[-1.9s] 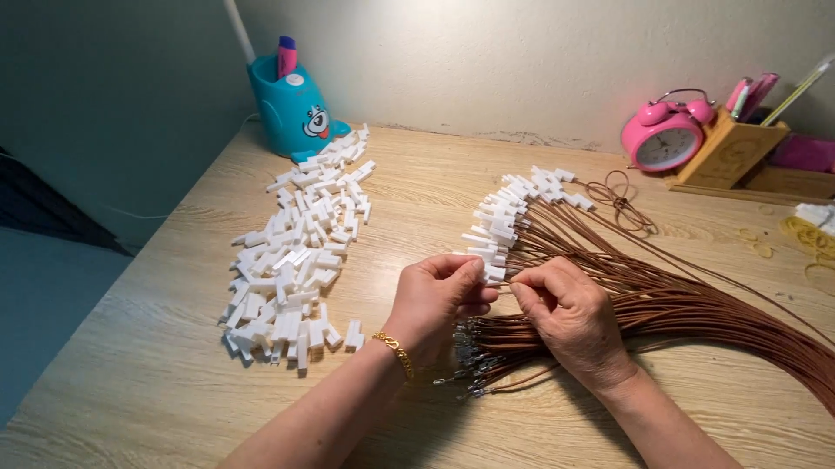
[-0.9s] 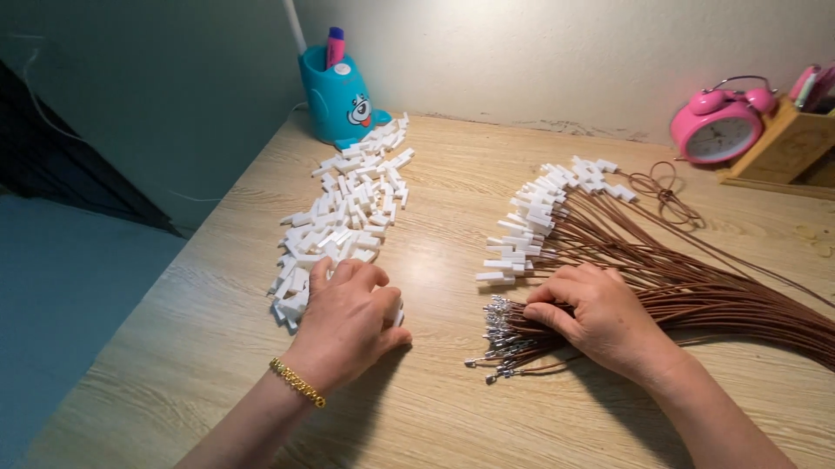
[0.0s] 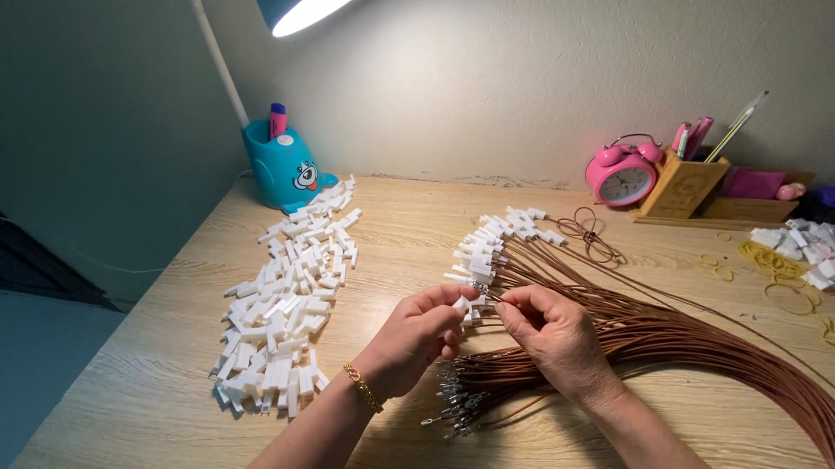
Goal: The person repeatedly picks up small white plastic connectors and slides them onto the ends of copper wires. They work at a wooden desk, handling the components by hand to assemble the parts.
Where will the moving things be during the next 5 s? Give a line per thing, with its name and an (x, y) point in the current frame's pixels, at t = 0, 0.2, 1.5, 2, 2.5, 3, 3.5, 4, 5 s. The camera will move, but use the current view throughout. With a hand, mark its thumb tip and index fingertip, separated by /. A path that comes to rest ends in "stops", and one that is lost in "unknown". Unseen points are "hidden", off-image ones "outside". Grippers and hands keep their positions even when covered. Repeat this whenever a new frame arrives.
white plastic connector: (463, 306) (468, 310) (459, 303) (459, 306) (466, 319) (474, 314) (445, 341) stops
pile of white connectors: (287, 300) (287, 300) (287, 300) (287, 300) (287, 300) (287, 300) (286, 300) (296, 275) (310, 263)
brown wire: (498, 304) (493, 306) (500, 306) (500, 308) (493, 320) (494, 310) (481, 337) (481, 337) hidden
left hand: (463, 318)/(479, 298) (467, 309)/(472, 306) (464, 318)/(468, 277) (467, 319)/(474, 280) (467, 330)/(475, 306) (476, 338)/(477, 298) (296, 449)/(254, 321) (369, 346)/(320, 279) (407, 296)/(416, 290)

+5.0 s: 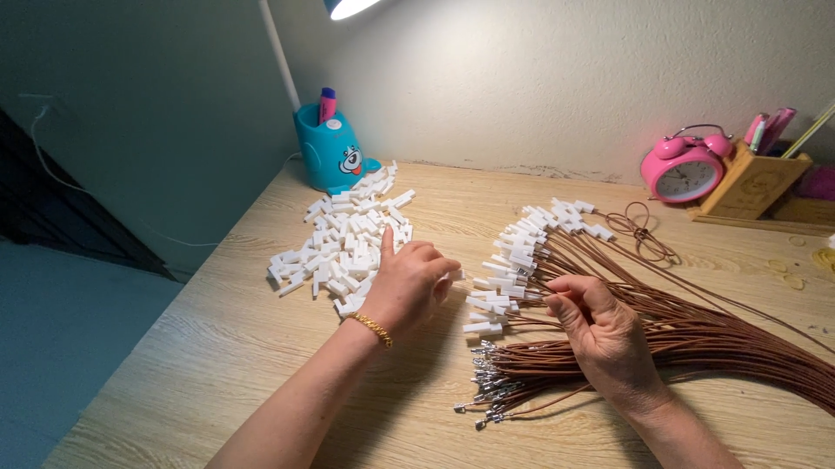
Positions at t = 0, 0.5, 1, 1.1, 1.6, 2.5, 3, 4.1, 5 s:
white plastic connector: (455, 275) (484, 293) (490, 296) (491, 297) (490, 297) (498, 299) (492, 306) (510, 281) hidden
brown wire: (551, 292) (541, 293) (537, 299) (537, 299) (537, 300) (538, 302) (533, 307) (541, 286) hidden
left hand: (446, 282)/(455, 277) (486, 300)/(497, 286) (483, 304)/(490, 275) (480, 303)/(488, 271) (484, 307)/(490, 286) (489, 315)/(489, 298) (494, 320)/(489, 284) (476, 287)/(478, 262) (482, 300)/(489, 306)
right hand: (555, 302)/(551, 289) (547, 299)/(545, 298) (541, 305)/(543, 306) (541, 304)/(543, 307) (542, 304)/(543, 307) (539, 306)/(537, 304) (534, 310)/(535, 306) (545, 293)/(540, 280) (519, 356)/(531, 354)

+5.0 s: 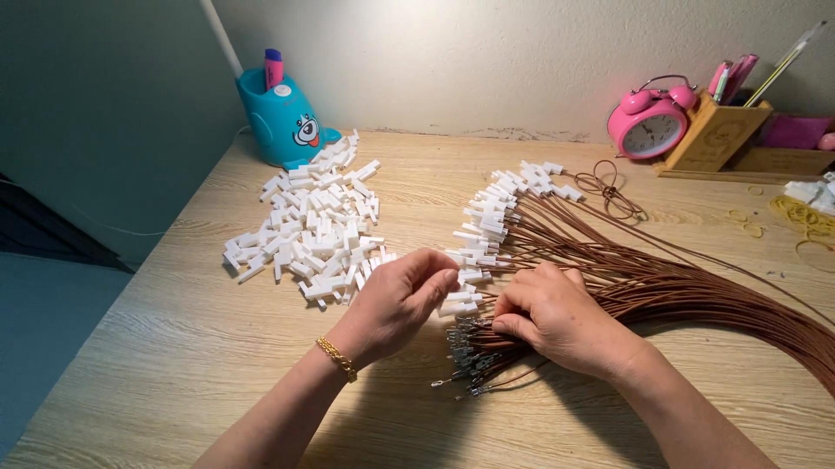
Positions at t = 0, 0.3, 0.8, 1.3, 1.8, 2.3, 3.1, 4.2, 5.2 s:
white plastic connector: hidden (449, 285) (461, 259) (466, 272) hidden hidden (455, 256) (470, 259) (479, 269)
bunch of brown wires with white connectors: (587, 245) (587, 245) (587, 245) (580, 242) (588, 244) (606, 244) (597, 237) stops
bundle of brown wires with metal terminals: (646, 300) (646, 300) (646, 300) (646, 300) (664, 300) (702, 318) (667, 315) stops
brown wire: (494, 319) (499, 295) (510, 269) (508, 266) (497, 297) (498, 346) (506, 267) (515, 261) (509, 268)
left hand: (452, 271)/(460, 277) (448, 263)/(460, 260) (467, 268)/(478, 252) (485, 299)/(467, 266) (479, 249)/(474, 249) (491, 219)/(489, 221) (489, 257)/(484, 255) (487, 266)/(485, 250) (496, 277)/(496, 261)
right hand: (492, 325)/(505, 322) (499, 292)/(499, 296) (509, 268)/(508, 270) (509, 272)/(510, 276) (502, 301)/(510, 302) (502, 354)/(509, 348) (504, 269)/(498, 273) (516, 257)/(518, 260) (509, 266)/(510, 265)

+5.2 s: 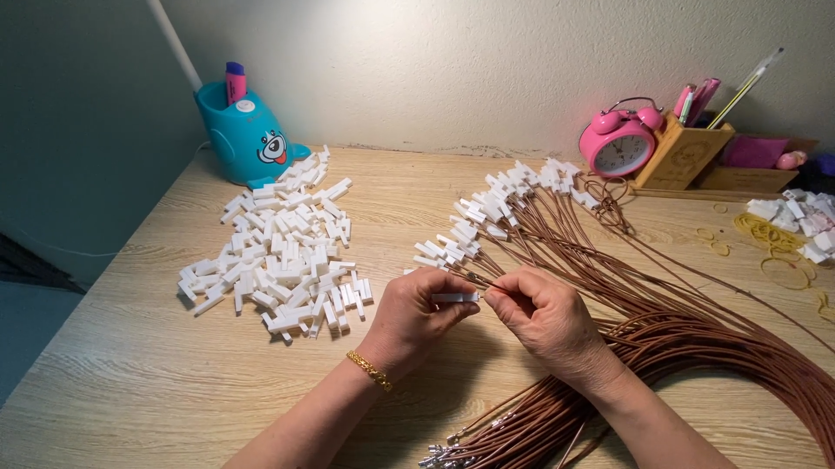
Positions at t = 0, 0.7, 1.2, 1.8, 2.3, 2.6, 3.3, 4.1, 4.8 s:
white plastic connector: (455, 297) (421, 276) hidden hidden hidden hidden hidden hidden hidden
white plastic connector: hidden hidden (405, 266) (446, 278) (445, 267) (449, 269) (458, 273) (469, 283) (466, 280)
brown wire: hidden (514, 258) (501, 273) (494, 284) (488, 286) (487, 286) (487, 285) (486, 291) (481, 290)
left hand: (473, 306)/(473, 289) (380, 282)/(370, 279) (428, 292)/(408, 263) (459, 290)/(453, 282) (444, 268)/(432, 256) (443, 267)/(433, 270) (449, 268)/(436, 277) (464, 281)/(453, 277) (461, 279)/(455, 273)
right hand: (486, 294)/(488, 293) (508, 274)/(499, 262) (502, 289)/(499, 275) (500, 282)/(498, 286) (490, 291)/(493, 296) (490, 291)/(491, 295) (489, 291)/(493, 297) (488, 298)/(491, 303) (482, 291)/(488, 295)

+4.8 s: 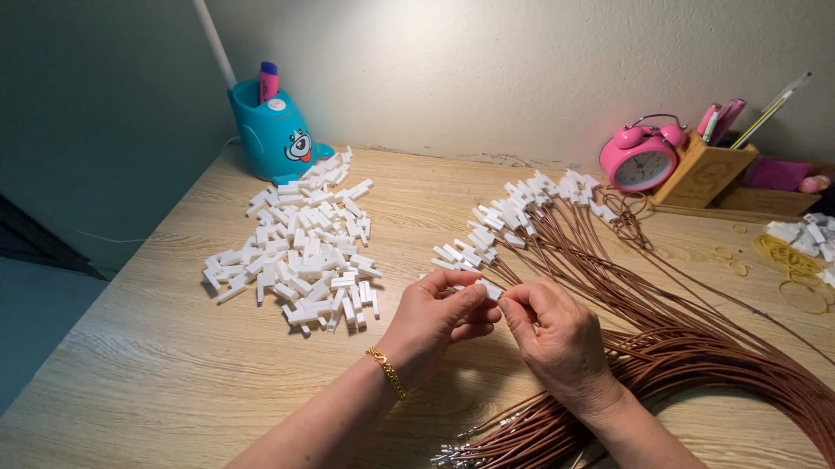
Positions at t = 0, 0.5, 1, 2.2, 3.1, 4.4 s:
brown wire: (504, 300) (518, 310) (518, 310) hidden hidden hidden
brown wire: hidden hidden (505, 425) (514, 299) (521, 297) (519, 288)
left hand: (485, 288)/(478, 281) (390, 270)/(400, 256) (376, 262)/(381, 274) (462, 267)/(465, 279) (472, 270)/(473, 284) (474, 281)/(464, 263)
right hand: (506, 301)/(511, 305) (545, 287)/(545, 257) (494, 421)/(524, 408) (516, 303)/(516, 303) (526, 298)/(523, 300) (522, 295)/(520, 285)

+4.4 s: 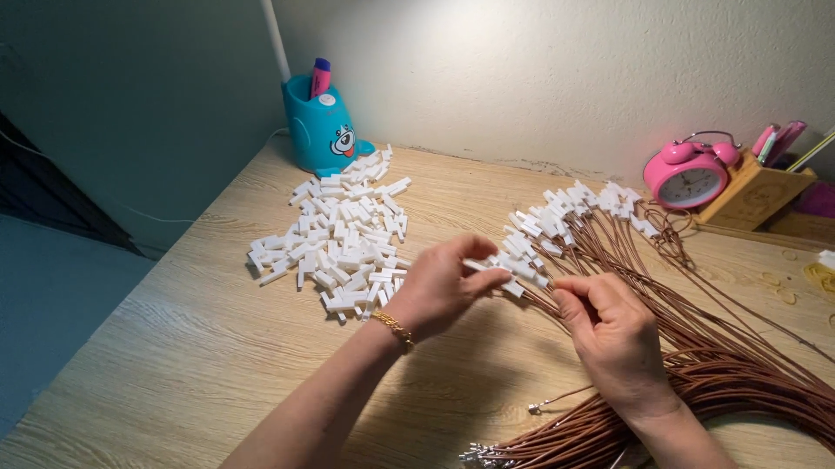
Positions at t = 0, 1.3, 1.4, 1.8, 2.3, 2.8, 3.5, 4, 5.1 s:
white plastic connector: (524, 271) (510, 287) (510, 287) (510, 287) hidden hidden hidden hidden hidden
white plastic connector: hidden hidden hidden (418, 268) (516, 282) (515, 290) (514, 291) (523, 290) (531, 298)
brown wire: hidden (548, 321) (544, 324) (543, 322) (554, 304) (554, 301) (560, 301) (562, 299) (556, 304)
left hand: (509, 279)/(499, 261) (428, 250)/(419, 262) (430, 257)/(418, 265) (416, 250)/(410, 264) (494, 260)/(495, 264) (502, 287)/(514, 275) (518, 297)/(516, 278) (517, 286)/(516, 271) (527, 295)/(527, 286)
right hand: (559, 295)/(557, 285) (552, 325)/(548, 330) (549, 328)/(546, 334) (547, 328)/(546, 335) (559, 310)/(550, 304) (560, 305)/(553, 302) (564, 306)/(559, 303) (566, 304)/(562, 304) (558, 302)/(556, 302)

